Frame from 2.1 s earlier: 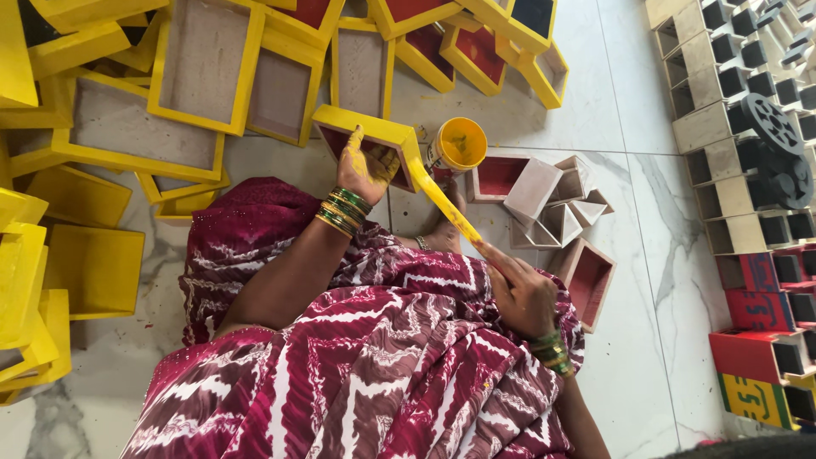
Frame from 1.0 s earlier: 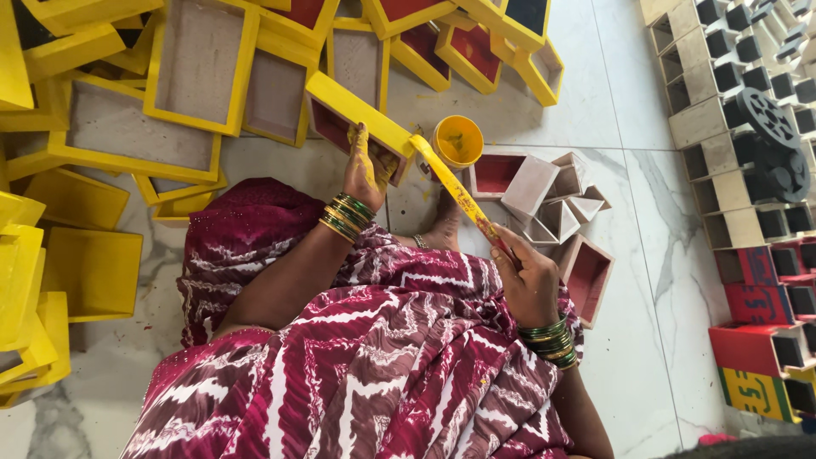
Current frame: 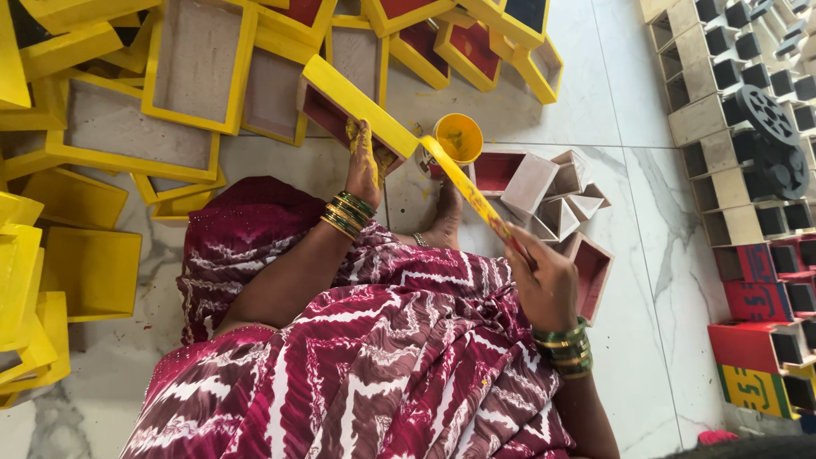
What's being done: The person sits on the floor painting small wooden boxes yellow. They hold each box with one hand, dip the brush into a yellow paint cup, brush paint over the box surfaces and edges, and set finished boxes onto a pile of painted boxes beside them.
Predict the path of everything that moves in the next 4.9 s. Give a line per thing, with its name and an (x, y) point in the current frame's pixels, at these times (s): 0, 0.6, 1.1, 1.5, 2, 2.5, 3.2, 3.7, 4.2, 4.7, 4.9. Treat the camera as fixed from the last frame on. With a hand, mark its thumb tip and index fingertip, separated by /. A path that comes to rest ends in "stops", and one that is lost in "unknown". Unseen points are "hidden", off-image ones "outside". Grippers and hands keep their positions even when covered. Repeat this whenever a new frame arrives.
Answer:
yellow wooden box with red interior: (357, 113) (355, 113) (375, 142) (371, 136) (376, 128) (379, 137) (370, 128) (372, 129) (378, 134) (373, 122) (377, 124)
yellow-stained paintbrush: (473, 195) (493, 200) (457, 178) (464, 215) (476, 207) (446, 212) (472, 197) (474, 182) (441, 185) (494, 184) (484, 184)
left hand: (362, 126)/(373, 116) (363, 119)/(371, 111) (352, 121)/(381, 114) (343, 120)/(361, 110) (350, 121)/(367, 108) (338, 119)/(356, 110) (332, 114)/(349, 100) (334, 117)/(352, 102) (329, 119)/(354, 105) (360, 117)/(370, 111) (368, 120)/(374, 112)
right hand: (508, 247)/(512, 221) (525, 248)/(527, 224) (488, 235)/(491, 209) (495, 260)/(498, 237) (501, 263)/(511, 241) (477, 265)/(480, 241) (496, 251)/(500, 230) (490, 226)/(500, 207) (468, 243)/(474, 221) (500, 230)/(501, 218) (495, 232)/(497, 220)

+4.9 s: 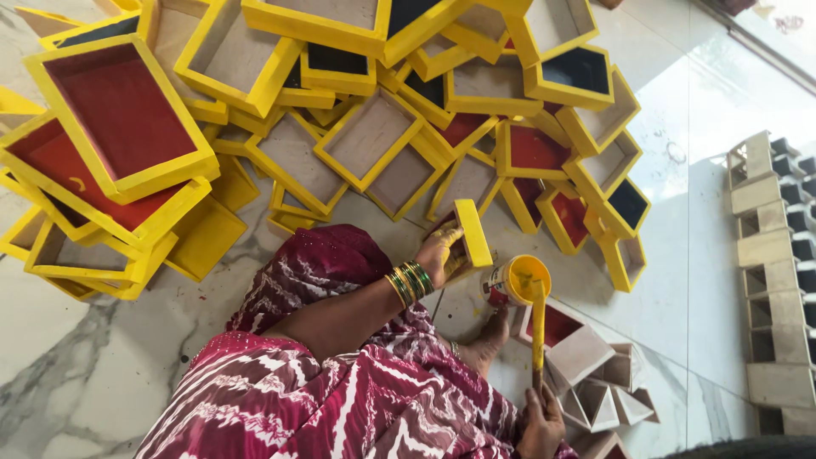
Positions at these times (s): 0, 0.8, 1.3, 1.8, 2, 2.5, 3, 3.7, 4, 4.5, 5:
yellow wooden box with red interior: (467, 235) (478, 223) (491, 237) (495, 231) (493, 230) (496, 233) (501, 236) (497, 235) (493, 238) (502, 244) (507, 245)
yellow-stained paintbrush: (538, 337) (520, 308) (510, 310) (521, 312) (494, 306) (557, 324) (550, 342) (509, 333) (544, 340) (506, 332) (573, 348)
left hand: (461, 228)/(468, 225) (436, 204)/(455, 203) (437, 217)/(446, 215) (436, 220)/(444, 220) (436, 217)/(446, 216) (439, 223)/(448, 223) (439, 221)/(445, 226) (437, 226)/(446, 226) (433, 226)/(443, 227) (443, 231)/(452, 231) (449, 229)/(458, 231)
right hand: (531, 391)/(539, 380) (511, 375)/(528, 360) (506, 367)/(522, 343) (507, 373)/(525, 349) (493, 381)/(511, 354) (539, 384)/(561, 365) (540, 398)/(559, 374) (509, 406)/(526, 380) (522, 404)/(548, 383) (508, 410)/(524, 384) (553, 413)/(579, 390)

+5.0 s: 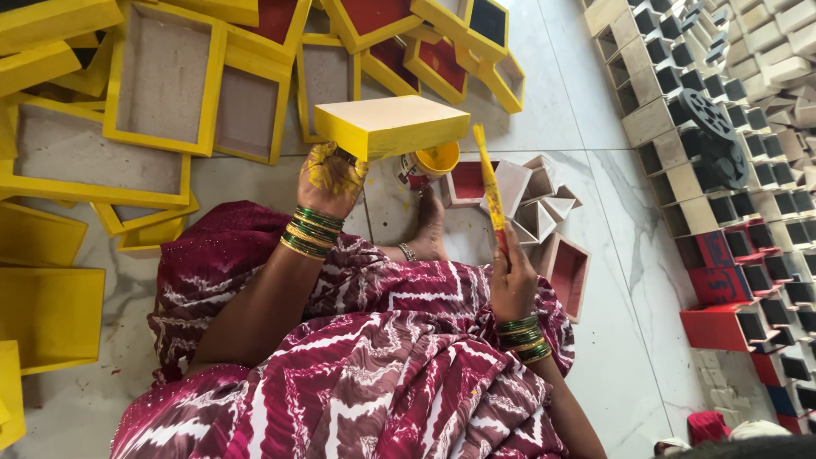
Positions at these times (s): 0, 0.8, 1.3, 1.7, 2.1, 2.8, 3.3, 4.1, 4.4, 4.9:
yellow wooden box with red interior: (391, 126) (393, 123) (398, 126) (399, 125) (398, 123) (403, 120) (414, 152) (399, 142) (397, 145) (391, 136)
yellow-stained paintbrush: (491, 190) (444, 212) (447, 202) (431, 197) (497, 194) (529, 196) (531, 173) (516, 229) (503, 218) (511, 206)
left hand: (327, 141)/(337, 137) (334, 138)/(342, 134) (340, 138)/(349, 133) (340, 136)/(349, 131) (340, 135)/(347, 132) (337, 128)/(354, 119) (343, 137)/(373, 115) (333, 132)/(357, 112) (334, 134)/(355, 114) (328, 132)/(344, 117)
right hand: (499, 252)/(510, 222) (474, 270)/(478, 240) (482, 265)/(482, 236) (475, 261)/(475, 236) (513, 260)/(517, 231) (540, 249)/(549, 224) (556, 235)/(560, 211) (548, 272)/(548, 248) (534, 262)/(534, 238) (533, 265)/(533, 243)

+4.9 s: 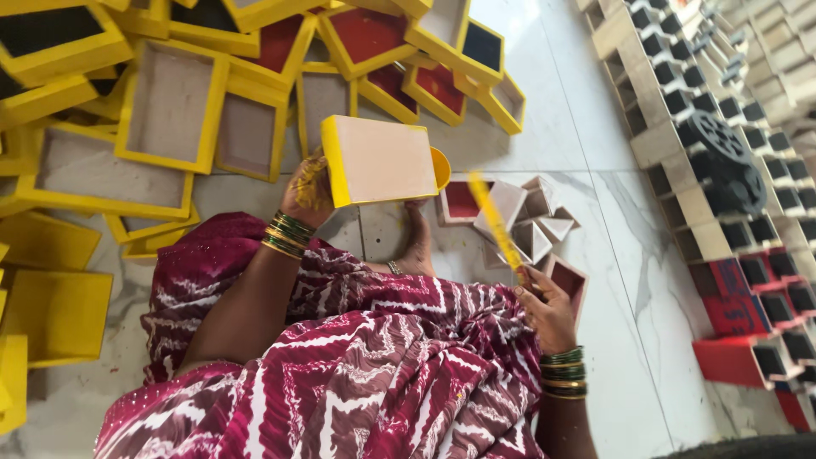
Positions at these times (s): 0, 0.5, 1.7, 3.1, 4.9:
yellow wooden box with red interior: (380, 161) (348, 150) outside hidden (79, 125)
yellow-stained paintbrush: (498, 231) (484, 225) (449, 203) (450, 224) (441, 204)
left hand: (319, 157)/(335, 143) (300, 150)/(317, 132) outside (276, 207)/(282, 185) (77, 78)/(71, 58)
right hand: (518, 291)/(520, 269) (495, 275)/(496, 256) (466, 246)/(463, 226) (464, 280)/(466, 263) (449, 249)/(455, 234)

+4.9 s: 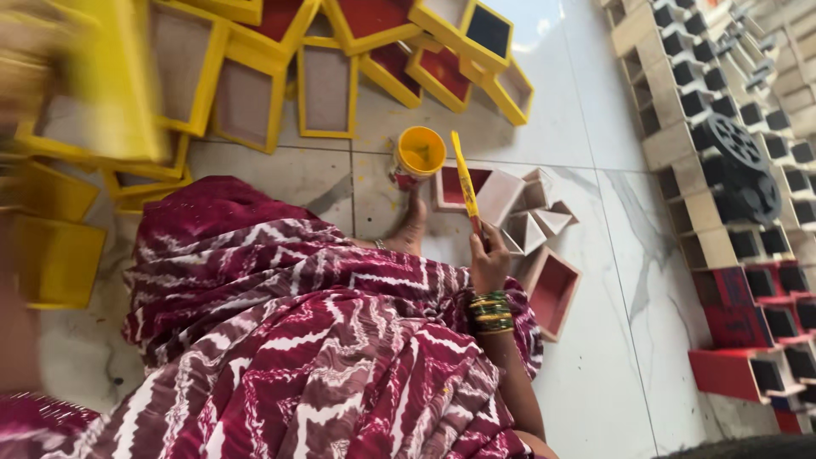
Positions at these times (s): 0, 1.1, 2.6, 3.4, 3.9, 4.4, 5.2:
yellow wooden box with red interior: (112, 77) (424, 140) stops
yellow-stained paintbrush: (468, 189) (475, 196) (460, 193) (477, 197) (441, 204) (435, 203) (461, 186)
left hand: (112, 27)/(108, 5) (398, 161)/(397, 130) (375, 167)/(389, 172) stops
right hand: (474, 236)/(480, 221) (480, 244)/(488, 218) (474, 238)/(475, 225) (487, 233)/(484, 222) (459, 247)/(456, 233) (451, 248)/(455, 228) (471, 236)/(476, 220)

